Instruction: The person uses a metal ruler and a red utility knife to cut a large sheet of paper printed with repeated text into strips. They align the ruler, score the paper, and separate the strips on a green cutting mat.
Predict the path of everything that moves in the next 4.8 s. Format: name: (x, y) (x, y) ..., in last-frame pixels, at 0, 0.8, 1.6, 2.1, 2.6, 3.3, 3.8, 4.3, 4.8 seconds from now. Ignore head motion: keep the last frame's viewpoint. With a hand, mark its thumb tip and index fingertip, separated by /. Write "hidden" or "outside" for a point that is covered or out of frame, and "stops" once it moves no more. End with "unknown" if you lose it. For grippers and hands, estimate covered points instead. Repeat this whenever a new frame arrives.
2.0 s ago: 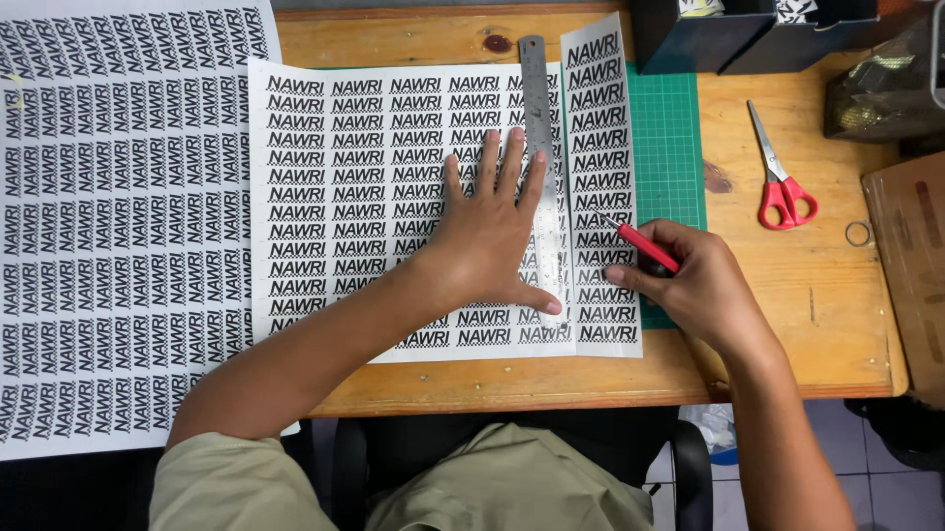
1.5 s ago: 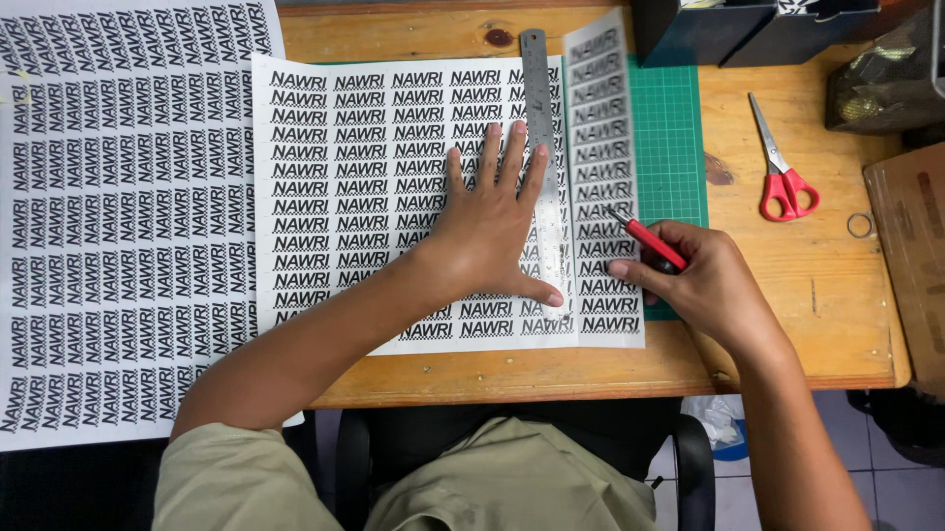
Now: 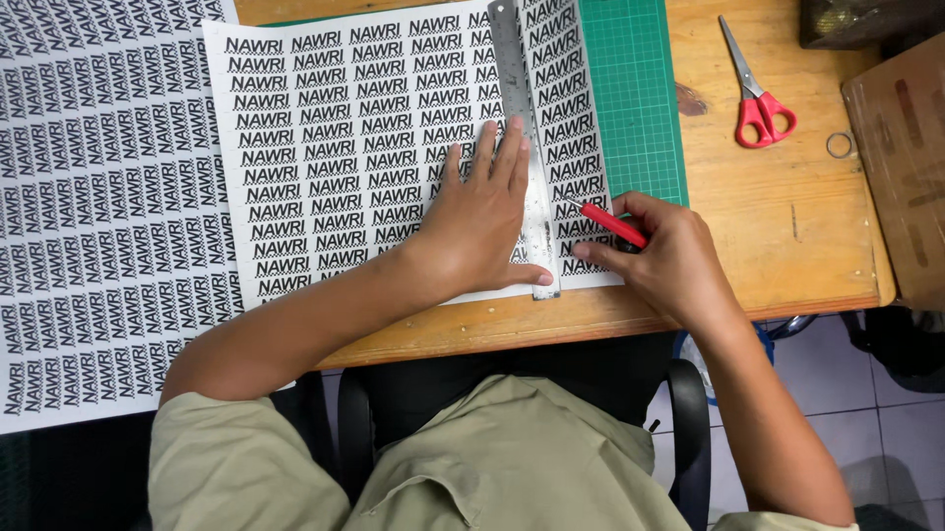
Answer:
metal ruler: (526, 145) (523, 142) (522, 127) (529, 128) (535, 125) (533, 125) (494, 111) (484, 97) (508, 98)
red utility knife: (614, 226) (648, 144) (749, 102) (767, 115) (755, 102) (748, 110) (621, 46) (555, 54) (583, 42)
white paper sheet printed with NAWRI: (376, 155) (375, 155) (387, 157) (387, 157) (387, 157) (387, 157) (387, 157) (392, 157) (432, 143)
narrow paper strip printed with NAWRI: (571, 136) (540, 98) (613, 69) (624, 61) (632, 62) (642, 64) stops
left hand: (559, 287)/(525, 146) (557, 279)/(522, 140) (556, 260)/(522, 116) (562, 263)/(536, 117) (560, 262)/(540, 116) (562, 261)/(541, 117) (507, 247)/(485, 96) (512, 235)/(484, 90) (536, 234)/(503, 93)
right hand: (586, 249)/(606, 234) (600, 169)/(616, 155) (685, 141)/(670, 118) (684, 137)/(674, 117) (707, 136)/(703, 120) (704, 151)/(706, 129) (552, 63)/(543, 28) (534, 104)/(542, 57) (572, 88)/(582, 42)

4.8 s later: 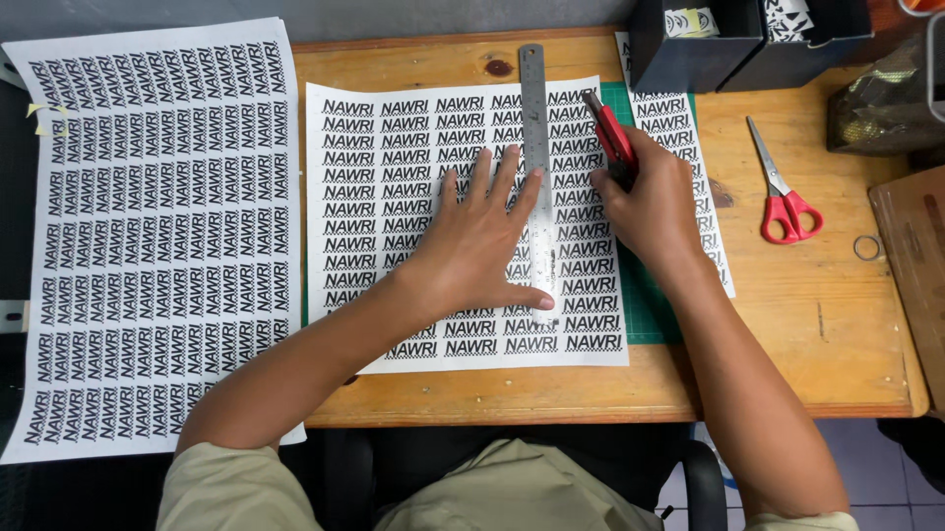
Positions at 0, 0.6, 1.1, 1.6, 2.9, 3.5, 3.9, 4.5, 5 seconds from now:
metal ruler: (539, 184) (538, 180) (534, 179) (539, 183) (537, 186) (534, 182) (539, 186) (542, 181) (547, 217)
red utility knife: (613, 136) (630, 118) (590, 161) (590, 150) (583, 128) (587, 104) stops
left hand: (557, 314)/(534, 178) (552, 310)/(531, 176) (552, 310)/(534, 169) (542, 305)/(541, 167) (528, 302)/(540, 165) (528, 303)/(541, 162) (529, 304)/(540, 164) (561, 290)/(546, 169) (561, 261)/(553, 145)
right hand: (600, 175)/(612, 135) (593, 165)/(592, 157) (581, 196)/(591, 149) (572, 172)/(587, 123) (578, 142)/(596, 83) (592, 138)/(587, 89) stops

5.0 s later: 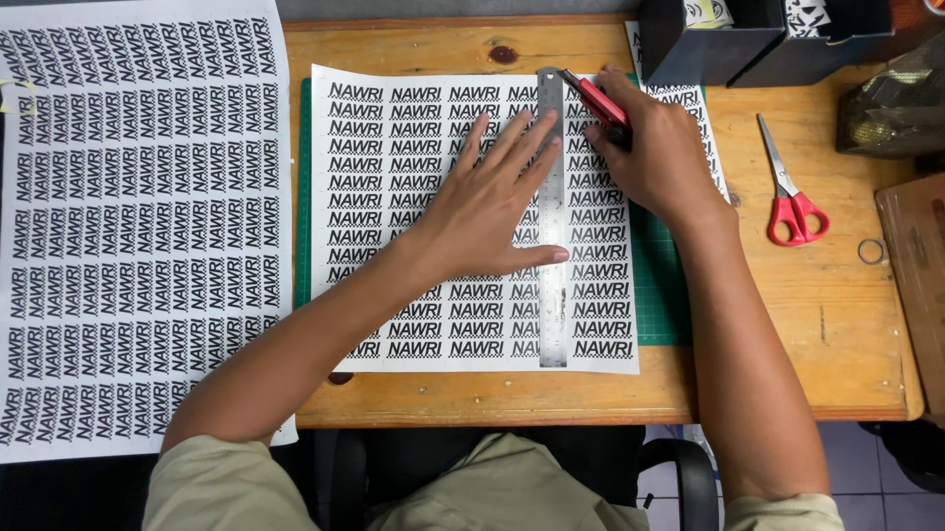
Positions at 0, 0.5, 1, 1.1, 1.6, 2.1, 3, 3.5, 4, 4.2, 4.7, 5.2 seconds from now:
red utility knife: (600, 100) (595, 102) (596, 103) (598, 105) (596, 102) (595, 102) (598, 103) (638, 76) (603, 100) (594, 107) stops
left hand: (565, 258)/(559, 138) (565, 249)/(556, 136) (562, 262)/(558, 136) (558, 272)/(557, 138) (561, 293)/(555, 137) stops
right hand: (592, 132)/(598, 75) (591, 132)/(598, 76) (593, 133)/(598, 77) (593, 133)/(599, 77) (592, 133)/(597, 78) (592, 134)/(597, 81) (594, 134)/(597, 87) (634, 92)/(642, 84) (569, 132)/(583, 88) stops

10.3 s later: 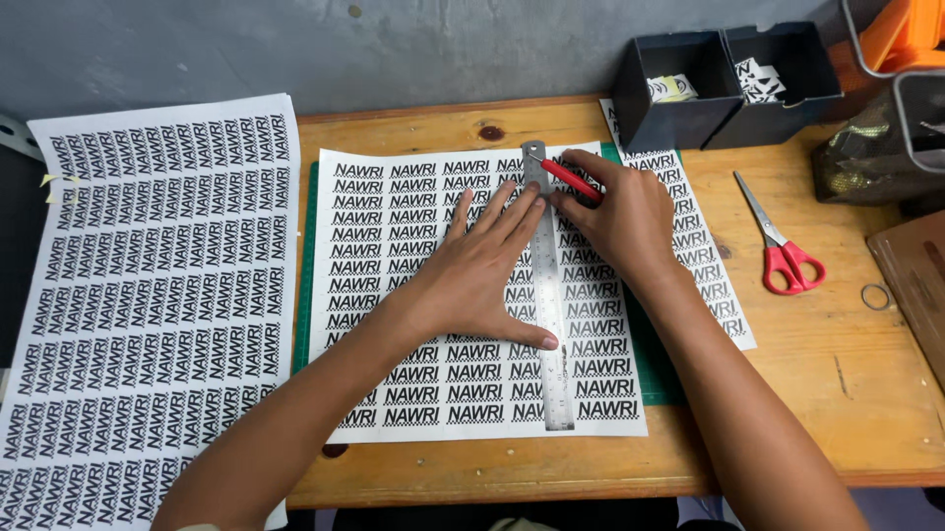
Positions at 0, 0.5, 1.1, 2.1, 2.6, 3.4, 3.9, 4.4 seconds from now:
metal ruler: (546, 276) (542, 301) (544, 290) (539, 284) (546, 275) (541, 290) (540, 290) (548, 286)
red utility knife: (570, 178) (566, 207) (568, 197) (576, 175) (577, 168) (573, 183) (571, 185) (582, 182)

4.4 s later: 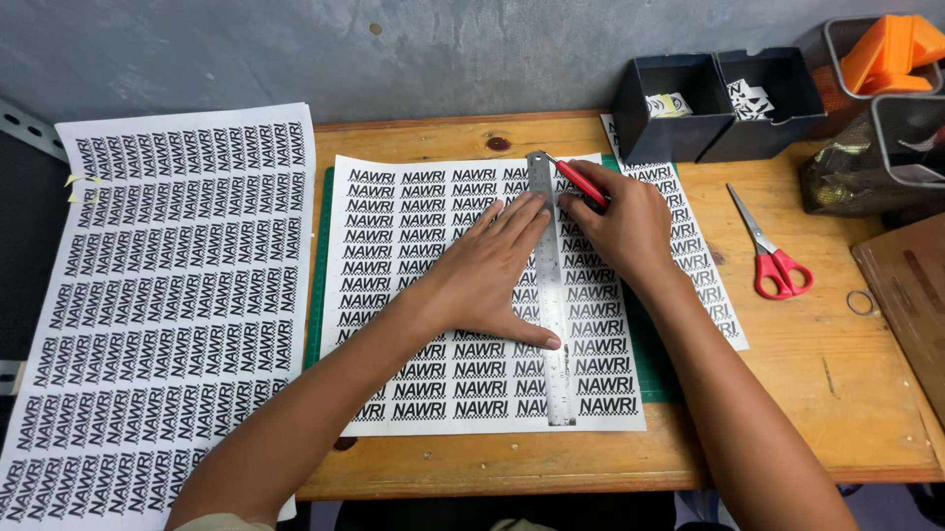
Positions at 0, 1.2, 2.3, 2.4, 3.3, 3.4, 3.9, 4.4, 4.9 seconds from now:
red utility knife: (580, 181) (583, 179) (608, 155) (589, 170) (563, 182) (563, 184) (558, 189) (564, 211) (570, 243)
right hand: (560, 199)/(563, 163) (566, 194)/(566, 165) (575, 196)/(583, 157) (566, 196)/(575, 160) (551, 196)/(551, 159) (551, 196)/(551, 158) (550, 209)/(549, 171) (556, 240)/(555, 196) (560, 258)/(559, 215)

